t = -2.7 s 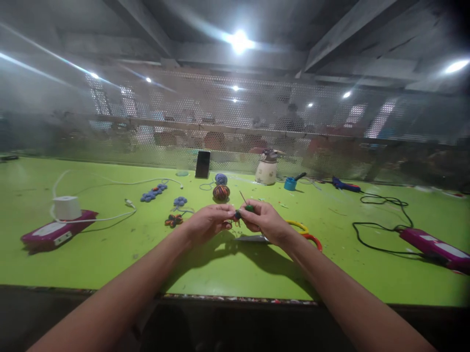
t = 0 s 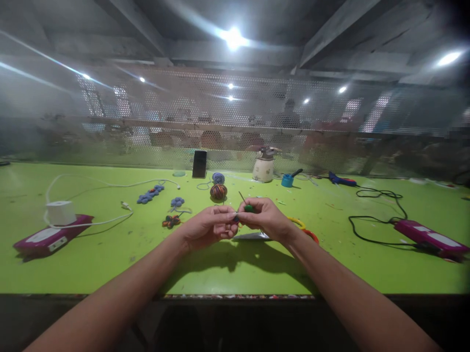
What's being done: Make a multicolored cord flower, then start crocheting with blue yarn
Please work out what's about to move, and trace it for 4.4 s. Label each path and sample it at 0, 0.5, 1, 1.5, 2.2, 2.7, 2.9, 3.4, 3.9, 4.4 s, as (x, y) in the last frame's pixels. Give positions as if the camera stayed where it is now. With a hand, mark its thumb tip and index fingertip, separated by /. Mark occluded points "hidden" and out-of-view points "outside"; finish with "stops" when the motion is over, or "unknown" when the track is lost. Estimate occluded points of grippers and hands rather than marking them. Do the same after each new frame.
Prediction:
small multicolored crochet piece in progress: (236, 219) (236, 211) (236, 211) (233, 205) (231, 205) (231, 208) (232, 212) (233, 218) (229, 216) (235, 212)
left hand: (237, 216)/(236, 219) (232, 212)/(232, 214) (234, 211)/(233, 214) (232, 205)/(227, 208) (231, 204)/(224, 206) (234, 204)/(226, 207) (236, 205)/(229, 209) (236, 213)/(230, 205) (234, 212)/(226, 210) (233, 213)/(231, 200)
right hand: (237, 215)/(241, 217) (242, 215)/(239, 213) (243, 211)/(243, 213) (241, 205)/(241, 210) (236, 208)/(241, 211) (238, 204)/(242, 210) (235, 206)/(239, 212) (236, 214)/(235, 212) (230, 211)/(235, 219) (236, 209)/(240, 215)

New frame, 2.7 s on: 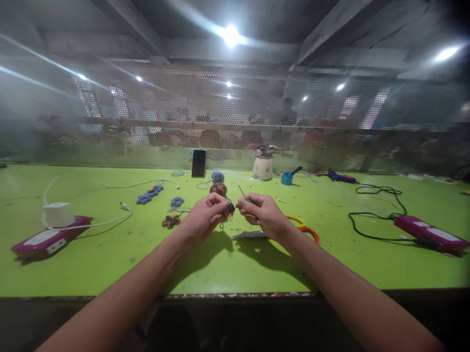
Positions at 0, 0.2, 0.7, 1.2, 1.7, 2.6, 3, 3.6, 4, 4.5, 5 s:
green-handled crochet hook: (248, 200) (244, 203) (246, 205) (241, 208) (245, 205) (243, 207) (246, 203) (249, 206) (244, 206) (251, 205) (257, 197)
small multicolored crochet piece in progress: (231, 207) (232, 211) (233, 217) (229, 215) (235, 211) (233, 212) (235, 207) (233, 206) stops
left hand: (234, 203)/(226, 206) (236, 204)/(229, 208) (236, 212)/(230, 204) (234, 211)/(226, 209) (233, 212)/(231, 199) (232, 212)/(230, 198) (234, 213)/(233, 194) (234, 210)/(229, 193) (232, 210)/(229, 194) stops
right hand: (238, 202)/(242, 209) (234, 205)/(239, 211) (236, 213)/(235, 211) (230, 210)/(235, 218) (236, 208)/(240, 214) (236, 209)/(239, 214) (237, 206)/(239, 209) (242, 202)/(242, 206) (236, 213)/(240, 212) (243, 209)/(243, 210) (250, 207)/(244, 203)

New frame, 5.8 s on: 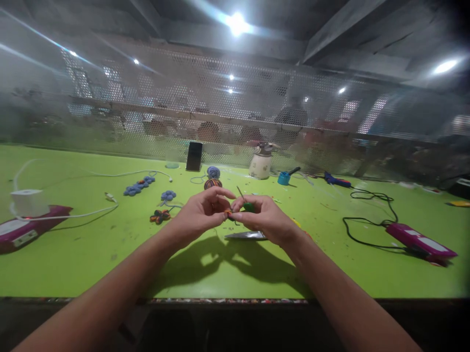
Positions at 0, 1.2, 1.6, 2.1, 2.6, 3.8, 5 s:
green-handled crochet hook: (248, 205) (243, 202) (247, 201) (246, 209) (244, 207) (240, 204) (235, 209)
small multicolored crochet piece in progress: (228, 213) (231, 208) (225, 205) (220, 205) (222, 212) (230, 209) (225, 215)
left hand: (232, 216)/(235, 200) (231, 210)/(225, 191) (228, 206)/(223, 190) (223, 206)/(220, 189) (224, 214)/(220, 199) (226, 210)/(226, 214) (231, 205)/(234, 207)
right hand: (232, 215)/(235, 214) (232, 206)/(238, 210) (235, 204)/(233, 202) (239, 210)/(233, 211) (234, 207)/(229, 211) (229, 203)/(231, 209) (225, 210)/(228, 216)

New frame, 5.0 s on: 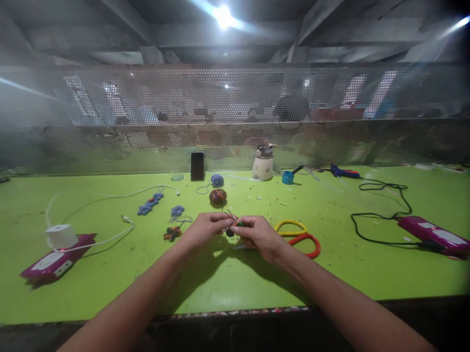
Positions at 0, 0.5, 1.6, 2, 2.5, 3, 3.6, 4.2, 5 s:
green-handled crochet hook: (239, 224) (241, 225) (234, 229) (233, 229) (231, 227) (234, 222) (263, 197) (267, 197) (257, 202)
small multicolored crochet piece in progress: (231, 231) (231, 233) (227, 242) (226, 242) (226, 235) (225, 237) (217, 233) (195, 233) hidden
left hand: (235, 221)/(238, 221) (230, 215)/(234, 216) (227, 236)/(233, 232) (230, 244)/(230, 240) (227, 239)/(228, 239) (229, 235)/(226, 239) (220, 234)/(217, 237) (204, 225)/(201, 228) (209, 243)/(209, 246)
right hand: (230, 228)/(234, 231) (230, 230)/(233, 231) (226, 238)/(229, 232) (225, 239)/(228, 228) (229, 236)/(228, 231) (234, 229)/(228, 225) (264, 200)/(259, 192) (261, 188)/(258, 188) (246, 192)/(254, 195)

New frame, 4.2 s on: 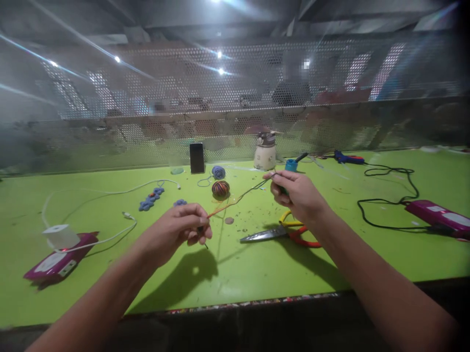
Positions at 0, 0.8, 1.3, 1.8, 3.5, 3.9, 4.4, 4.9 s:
green-handled crochet hook: (280, 188) (268, 192) (257, 185) hidden hidden (255, 207) stops
small multicolored crochet piece in progress: (201, 228) hidden hidden hidden hidden (209, 203) (214, 206) (186, 189)
multicolored yarn ball: (220, 190) (220, 190) (220, 190) (220, 190) (225, 188) (212, 189) (242, 189) (273, 178)
left hand: (211, 219)/(208, 222) (215, 236)/(215, 239) (218, 225)/(215, 229) (215, 215)/(215, 219) (223, 194)/(221, 191) (213, 194)/(211, 192) (221, 203)/(217, 206) (183, 191)/(182, 193)
right hand: (268, 177)/(265, 178) (252, 182)/(260, 185) (245, 179)/(251, 181) (221, 177)/(236, 185) (232, 198)/(236, 198) (254, 200)/(253, 197) (237, 180)/(236, 182) (269, 173)/(271, 172)

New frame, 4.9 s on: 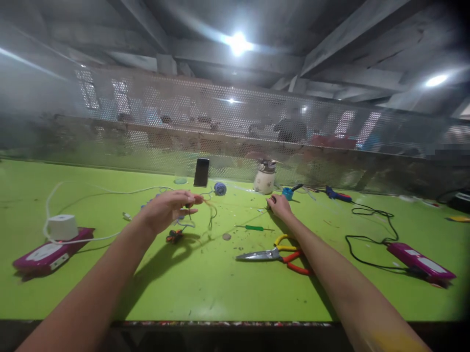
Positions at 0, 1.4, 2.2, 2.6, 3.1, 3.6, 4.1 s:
small multicolored crochet piece in progress: (198, 199) (223, 226) (223, 232) (223, 234) (222, 232) (228, 229) (229, 227)
left hand: (196, 201)/(194, 202) (224, 230)/(223, 233) (227, 234)/(225, 236) (226, 235)/(225, 237) (229, 228)/(231, 231) (230, 230)/(229, 224) (229, 227)/(230, 217)
right hand: (268, 197)/(270, 197) (236, 218)/(228, 209) (253, 209)/(255, 213) (249, 213)/(250, 217) (227, 230)/(223, 227) (232, 226)/(232, 229) (232, 226)/(234, 233)

